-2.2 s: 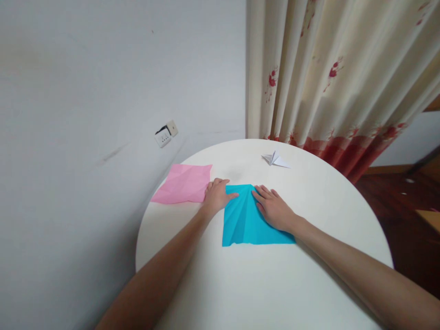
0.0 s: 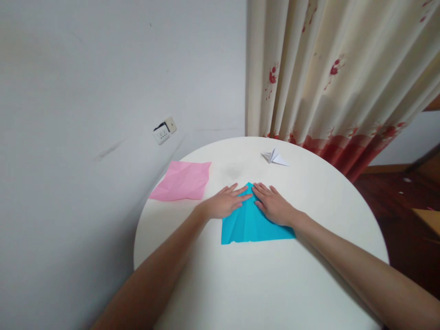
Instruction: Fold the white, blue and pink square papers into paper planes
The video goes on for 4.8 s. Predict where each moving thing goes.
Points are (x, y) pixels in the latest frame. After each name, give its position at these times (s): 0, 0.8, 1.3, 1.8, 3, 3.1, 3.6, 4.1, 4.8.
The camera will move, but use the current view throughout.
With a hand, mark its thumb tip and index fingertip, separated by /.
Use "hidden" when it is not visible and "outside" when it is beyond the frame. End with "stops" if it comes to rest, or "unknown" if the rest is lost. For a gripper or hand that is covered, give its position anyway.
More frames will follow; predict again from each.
left hand: (243, 205)/(253, 196) (241, 205)/(252, 201) (244, 199)/(252, 190) (244, 197)/(251, 188) (246, 202)/(254, 190) (246, 202)/(255, 192) (250, 209)/(257, 207) (245, 209)/(256, 209) (247, 212)/(256, 213)

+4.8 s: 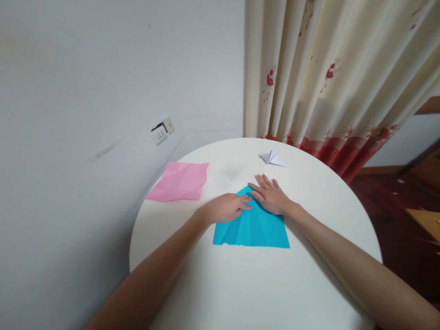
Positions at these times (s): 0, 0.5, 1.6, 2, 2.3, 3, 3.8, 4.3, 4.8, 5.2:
left hand: (244, 212)/(253, 214) (242, 212)/(251, 215) (242, 200)/(242, 200) (246, 205)/(249, 206) (248, 206)/(251, 206) (251, 205)/(255, 201) (244, 205)/(254, 203) (243, 204)/(254, 205) (241, 203)/(254, 205) (241, 201)/(253, 203)
right hand: (252, 193)/(249, 185) (250, 200)/(244, 190) (249, 202)/(244, 191) (255, 199)/(249, 186) (267, 190)/(265, 189) (266, 199)/(264, 199) (265, 191)/(265, 199) (262, 186)/(256, 198) (255, 194)/(254, 205) (255, 197)/(255, 208)

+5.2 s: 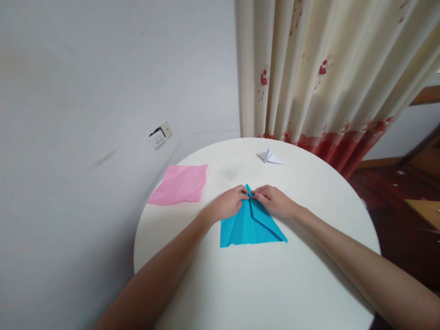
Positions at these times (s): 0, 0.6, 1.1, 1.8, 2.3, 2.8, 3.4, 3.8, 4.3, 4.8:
left hand: (240, 200)/(252, 202) (244, 201)/(253, 198) (245, 202)/(253, 199) (246, 202)/(253, 199) (244, 201)/(253, 198) (245, 201)/(256, 194) (250, 203)/(254, 193) (248, 200)/(251, 187) stops
right hand: (253, 195)/(254, 206) (255, 196)/(251, 194) (251, 190)/(247, 185) (287, 247)/(271, 234) (289, 227)/(275, 210) (262, 238)/(255, 212) (262, 209)/(256, 196) (255, 208)/(251, 192) (276, 249)/(267, 224) (284, 227)/(276, 209)

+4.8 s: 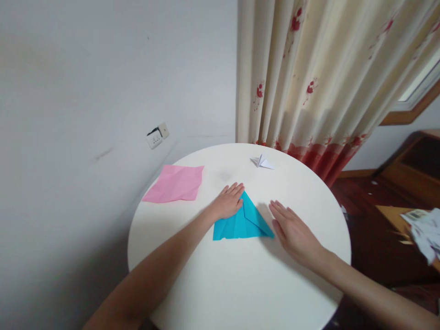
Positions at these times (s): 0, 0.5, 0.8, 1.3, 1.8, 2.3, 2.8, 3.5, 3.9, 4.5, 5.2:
left hand: (242, 200)/(245, 188) (237, 198)/(232, 185) (238, 200)/(231, 187) (237, 200)/(232, 190) (237, 190)/(239, 195) (237, 198)/(242, 194) (238, 201)/(242, 190) stops
right hand: (272, 222)/(265, 208) (243, 202)/(242, 199) (244, 202)/(241, 199) (243, 202)/(240, 200) (243, 203)/(239, 199) (243, 202)/(239, 201) (244, 203)/(240, 196) (244, 204)/(240, 195) (244, 204)/(240, 196) (241, 199)/(240, 194) (241, 202)/(243, 197)

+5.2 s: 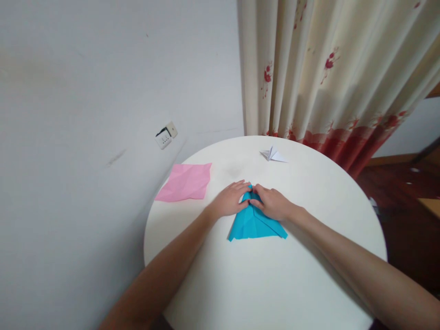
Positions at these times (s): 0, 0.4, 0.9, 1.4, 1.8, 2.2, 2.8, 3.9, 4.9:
blue paper sheet: (253, 216) (254, 216) (255, 215) (254, 216) (254, 216) (250, 219) (259, 227) (255, 226) (256, 233)
left hand: (250, 201)/(254, 189) (249, 198)/(254, 188) (249, 211)/(253, 189) (246, 219)/(253, 189) (236, 244)/(243, 195) (243, 197)/(246, 193) (252, 213)/(262, 208) (255, 198)/(254, 204) (258, 201)/(255, 209)
right hand: (251, 200)/(253, 194) (249, 207)/(246, 192) (255, 198)/(250, 190) (250, 208)/(249, 186) (250, 207)/(249, 187) (247, 210)/(244, 195) (259, 197)/(260, 188) (252, 191)/(257, 197) (264, 175)/(260, 189)

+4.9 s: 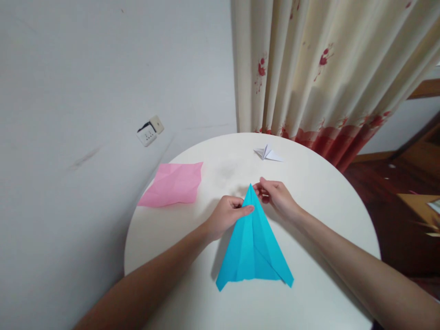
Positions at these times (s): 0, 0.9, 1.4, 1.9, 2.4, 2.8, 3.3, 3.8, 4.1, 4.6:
blue paper sheet: (253, 243) (255, 245) (253, 250) (251, 219) (248, 214) (246, 216) (246, 214) (249, 210) (250, 222) (254, 238)
left hand: (255, 207)/(252, 215) (253, 203)/(250, 214) (254, 205)/(247, 218) (248, 200)/(246, 205) (246, 200)/(241, 205) (245, 202)/(243, 202) (246, 195)/(247, 206) (245, 195)/(246, 199) (234, 185)/(239, 189) (231, 184)/(240, 191)
right hand: (261, 178)/(256, 193) (249, 195)/(250, 201) (259, 182)/(255, 191) (248, 194)/(256, 203) (250, 199)/(257, 203) (248, 201)/(250, 205) (249, 196)/(247, 200) (246, 198)/(250, 203) (241, 209)/(249, 213) (240, 209)/(247, 215)

